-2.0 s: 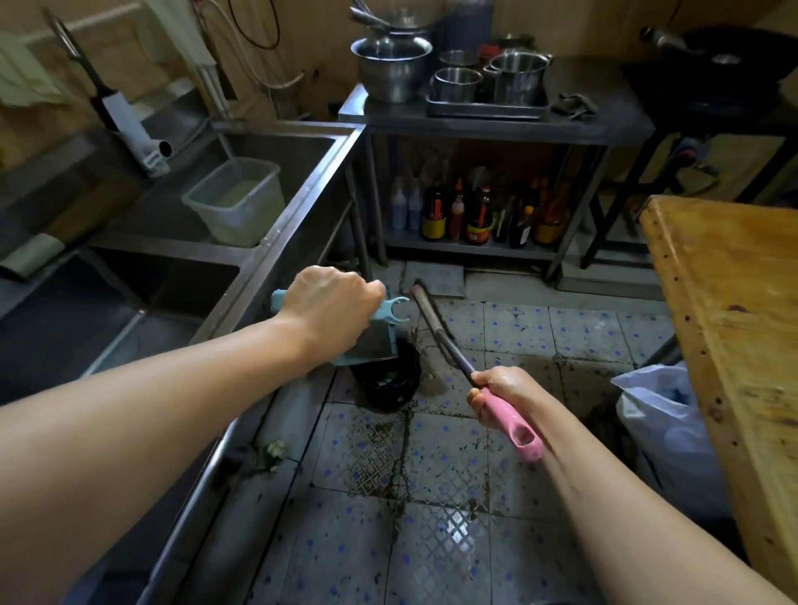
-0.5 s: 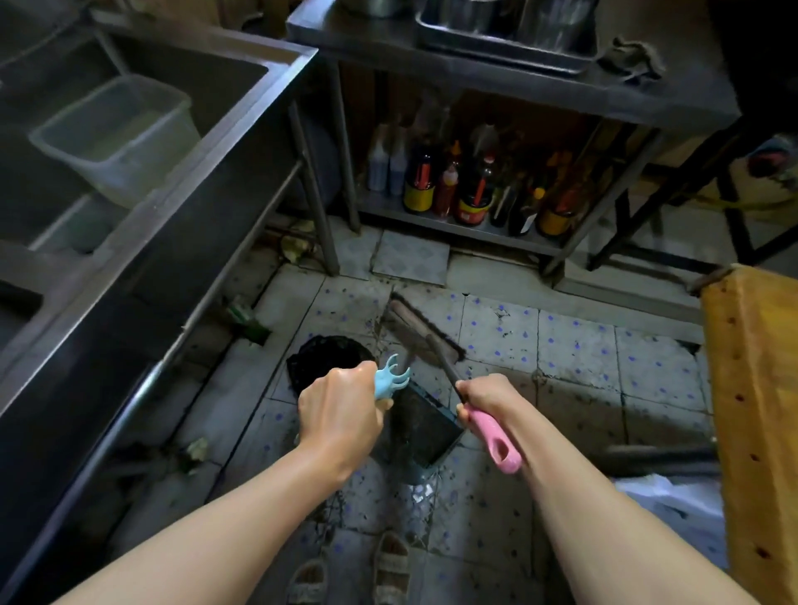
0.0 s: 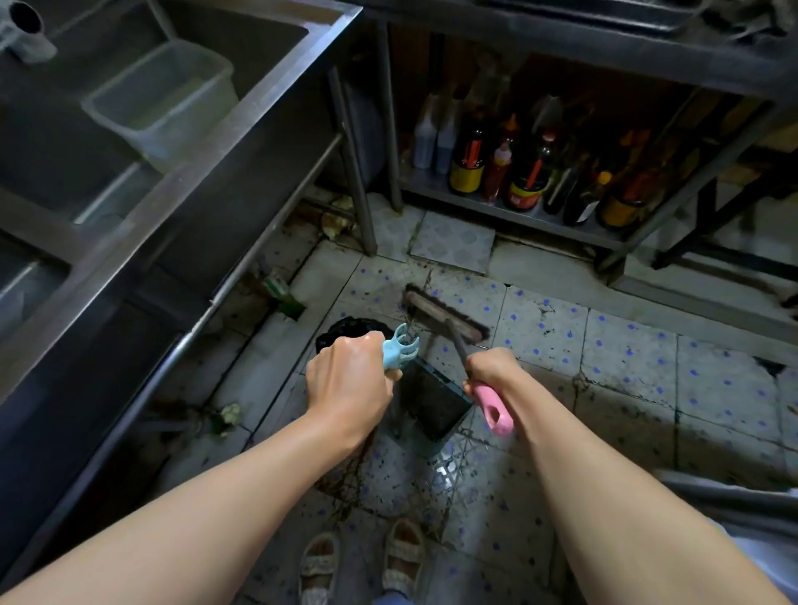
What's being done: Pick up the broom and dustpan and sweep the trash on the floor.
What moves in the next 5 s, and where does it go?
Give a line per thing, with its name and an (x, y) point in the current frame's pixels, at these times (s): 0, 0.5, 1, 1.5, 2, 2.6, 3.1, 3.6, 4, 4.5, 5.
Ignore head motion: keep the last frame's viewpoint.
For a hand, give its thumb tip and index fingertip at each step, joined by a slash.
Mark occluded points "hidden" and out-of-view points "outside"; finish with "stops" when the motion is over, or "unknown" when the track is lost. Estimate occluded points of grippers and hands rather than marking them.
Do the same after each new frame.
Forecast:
broom with pink handle: (466, 355) (450, 358) (485, 414) (497, 424) (503, 421) (520, 435) (482, 505) (486, 505) (448, 553) outside outside
light blue long-handled dustpan: (418, 399) (410, 401) (403, 446) (383, 471) (420, 428) (425, 432) (384, 467) (345, 499) (349, 522) outside outside
left hand: (399, 356)/(379, 354) (385, 359)/(366, 360) (379, 384)/(358, 378) (366, 402)/(346, 397) (408, 373)/(390, 365) (409, 371)/(397, 361) (379, 404)/(369, 388) (343, 432)/(329, 424) (345, 451)/(331, 445) (326, 528)/(300, 529) outside
right hand: (478, 369)/(471, 372) (458, 375)/(458, 378) (491, 439)/(500, 435) (506, 444)/(505, 447) (508, 441)/(509, 441) (525, 457)/(529, 457) (485, 526)/(491, 521) (489, 528)/(490, 533) (447, 573)/(452, 584) outside outside

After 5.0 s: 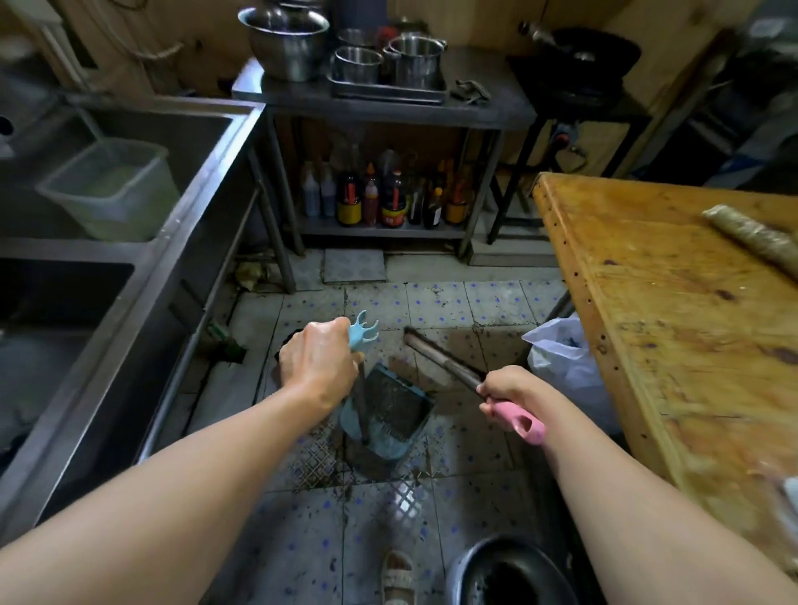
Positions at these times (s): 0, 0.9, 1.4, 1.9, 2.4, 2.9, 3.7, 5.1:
broom with pink handle: (473, 380) (399, 376) (392, 370) (402, 378) (404, 376) (420, 344) (453, 254) (373, 122)
light blue long-handled dustpan: (375, 405) (261, 390) (259, 348) (282, 354) (279, 344) (302, 363) (379, 244) (328, 146)
left hand: (359, 346)/(342, 343) (261, 323)/(243, 315) (219, 417)/(245, 409) (252, 420)/(270, 425) (275, 381)/(284, 390) (298, 304)/(308, 295) (387, 185)/(391, 176) (327, 113)/(322, 106)
right hand: (485, 389)/(484, 394) (412, 382)/(409, 388) (400, 378)/(397, 380) (412, 388)/(413, 389) (414, 385)/(414, 386) (438, 340)/(437, 344) (466, 225)/(462, 230) (376, 99)/(374, 97)

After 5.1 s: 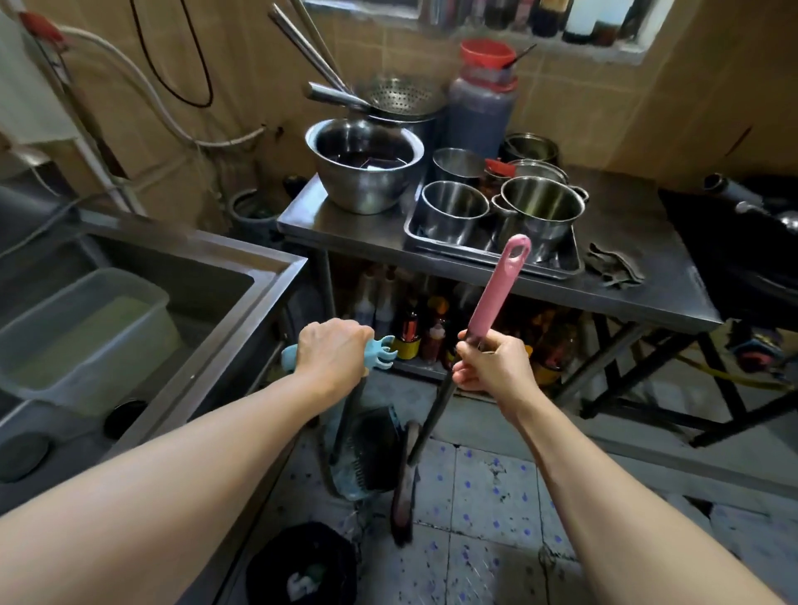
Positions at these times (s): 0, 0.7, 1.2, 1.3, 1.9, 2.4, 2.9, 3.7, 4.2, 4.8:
broom with pink handle: (446, 389) (405, 357) (398, 359) (396, 359) (390, 360) (382, 364) (377, 369) (351, 342) (349, 320) (340, 320)
light blue long-handled dustpan: (353, 424) (330, 399) (327, 390) (327, 392) (326, 396) (331, 400) (325, 405) (306, 419) (320, 429) (323, 427)
left hand: (369, 355)/(363, 341) (337, 334)/(340, 329) (330, 335)/(337, 330) (328, 332)/(335, 328) (319, 345)/(329, 333) (319, 346)/(326, 334) (316, 344)/(323, 321) (326, 370)/(298, 343) (347, 342)/(311, 337) (339, 341)/(312, 341)
right hand: (460, 348)/(457, 342) (399, 313)/(406, 319) (391, 321)/(399, 327) (390, 322)/(398, 327) (383, 323)/(390, 327) (374, 328)/(381, 331) (368, 332)/(374, 334) (330, 305)/(338, 312) (321, 298)/(333, 302) (313, 298)/(322, 296)

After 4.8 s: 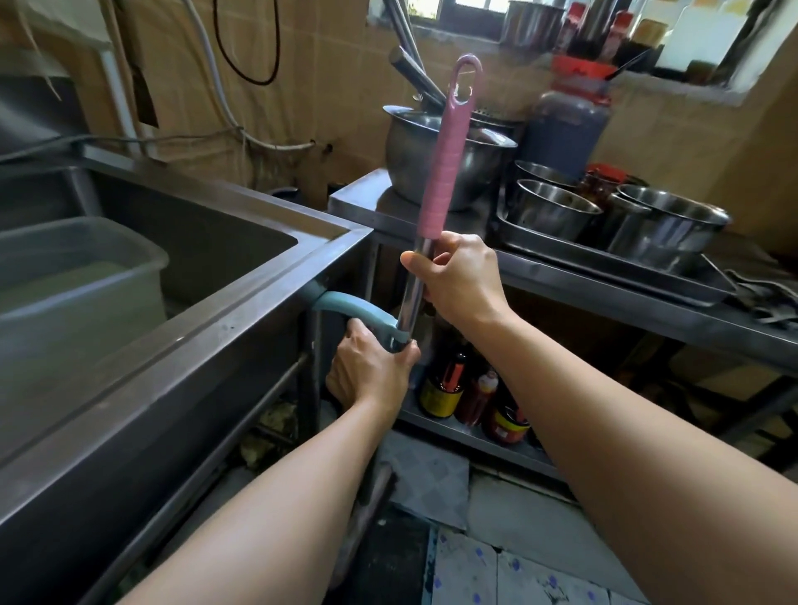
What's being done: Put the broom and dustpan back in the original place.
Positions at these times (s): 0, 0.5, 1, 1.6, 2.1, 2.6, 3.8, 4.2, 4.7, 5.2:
broom with pink handle: (407, 318) (403, 335) (403, 341) (413, 330) stops
light blue long-handled dustpan: (372, 480) (360, 465) (372, 445) (382, 526) stops
gray-brown cleaning cloth: (763, 299) (763, 299) (763, 299) (763, 299) (763, 299) (763, 299) (783, 279) outside outside (698, 181)
left hand: (413, 338)/(370, 335) (416, 352)/(354, 314) (434, 320)/(365, 274) outside/(669, 242) outside outside (787, 242)/(762, 245) outside outside (641, 94)/(657, 84)
right hand: (401, 248)/(411, 252) (413, 310)/(458, 233) (523, 318)/(581, 237) outside outside outside outside/(796, 275) outside outside (735, 171)/(722, 179)

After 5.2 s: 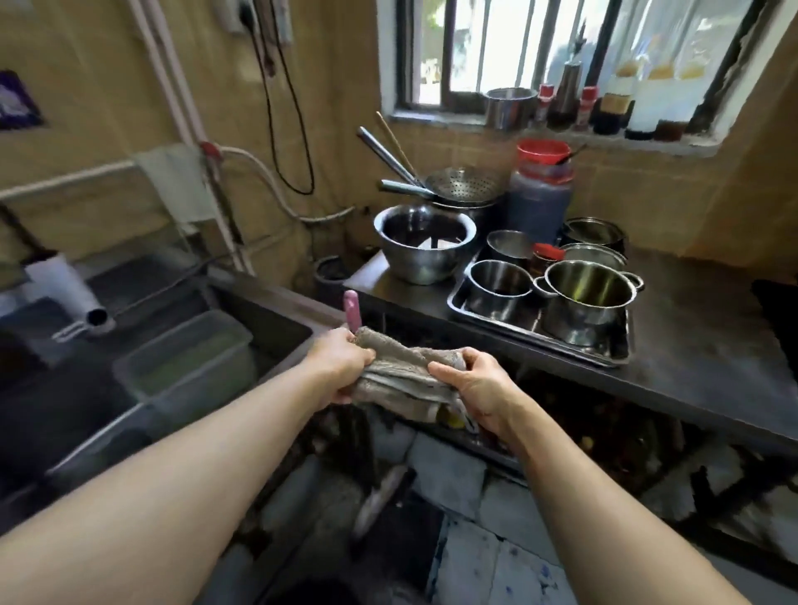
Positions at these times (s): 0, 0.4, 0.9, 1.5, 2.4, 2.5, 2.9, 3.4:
gray-brown cleaning cloth: (404, 375) (102, 424) outside hidden hidden hidden hidden hidden
left hand: (373, 349)/(369, 352) (23, 412)/(30, 419) outside unknown
right hand: (425, 368)/(433, 365) (81, 443)/(142, 370) outside unknown

